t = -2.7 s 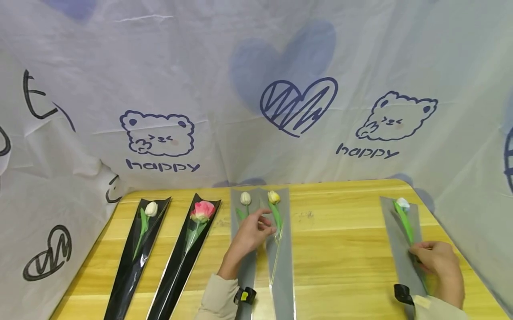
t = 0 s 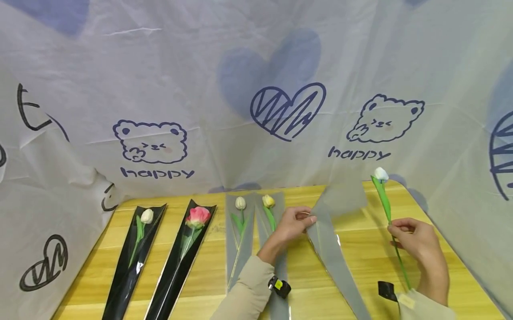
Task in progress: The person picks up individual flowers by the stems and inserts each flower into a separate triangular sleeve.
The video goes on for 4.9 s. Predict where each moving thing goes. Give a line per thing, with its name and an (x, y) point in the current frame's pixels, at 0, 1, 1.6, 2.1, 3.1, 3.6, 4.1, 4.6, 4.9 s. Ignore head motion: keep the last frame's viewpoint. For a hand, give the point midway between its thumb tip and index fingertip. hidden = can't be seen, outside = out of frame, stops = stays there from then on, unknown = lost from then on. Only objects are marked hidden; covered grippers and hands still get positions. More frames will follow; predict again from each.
blue and white tulip: (390, 224) (367, 212) (338, 192) (330, 187) (367, 174) (325, 178) (301, 189) (290, 201) (285, 207)
translucent gray triangular sleeve: (333, 244) (263, 231) (255, 229) (253, 233) (261, 224) (261, 226) (262, 226) (261, 228) (263, 232)
left hand: (312, 213) (257, 210) (249, 200) (250, 203) (258, 220) (262, 219) (266, 216) (266, 214) (269, 218)
right hand: (381, 222) (357, 213) (331, 196) (322, 191) (346, 178) (311, 183) (292, 193) (282, 204) (276, 214)

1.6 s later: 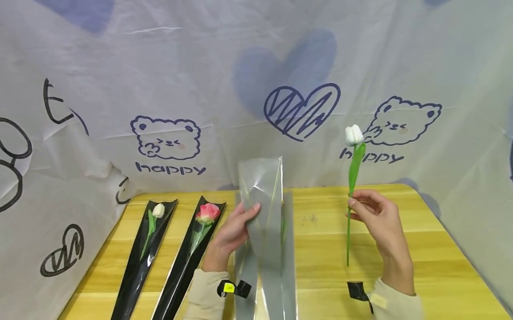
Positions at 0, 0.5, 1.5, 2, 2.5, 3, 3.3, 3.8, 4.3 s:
blue and white tulip: (350, 194) (342, 189) (381, 176) (337, 179) (312, 189) (301, 200) (296, 207) (295, 207) (292, 202)
translucent gray triangular sleeve: (265, 227) (263, 231) (271, 223) (271, 225) (272, 224) (271, 227) (273, 230) (273, 230) (276, 222)
left hand: (259, 199) (260, 201) (267, 219) (271, 217) (276, 215) (276, 213) (279, 217) (278, 216) (275, 212)
right hand: (342, 197) (333, 192) (359, 179) (323, 183) (304, 193) (293, 203) (287, 213) (296, 204) (317, 187)

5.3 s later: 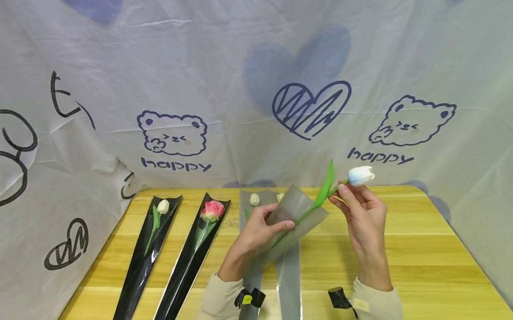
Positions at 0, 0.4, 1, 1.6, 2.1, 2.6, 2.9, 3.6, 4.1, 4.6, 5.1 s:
blue and white tulip: (309, 212) (299, 219) (291, 227) (293, 227) (286, 231) (282, 225) (279, 222) (297, 213) (289, 210) (289, 212) (282, 215)
translucent gray triangular sleeve: (281, 232) (280, 236) (278, 240) (278, 242) (275, 246) (275, 240) (274, 236) (291, 233) (283, 230) (289, 230) (285, 229)
left hand: (290, 215) (291, 214) (293, 215) (292, 225) (294, 230) (291, 222) (286, 216) (276, 203) (270, 197) (272, 197) (266, 195)
right hand: (334, 184) (317, 190) (308, 202) (313, 198) (308, 208) (321, 198) (312, 204) (316, 191) (303, 197) stops

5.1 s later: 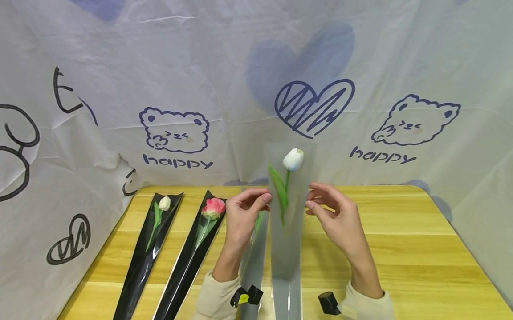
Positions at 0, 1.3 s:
blue and white tulip: (284, 213) (327, 238)
translucent gray triangular sleeve: (286, 228) (329, 246)
left hand: (268, 193) (314, 229)
right hand: (304, 195) (339, 209)

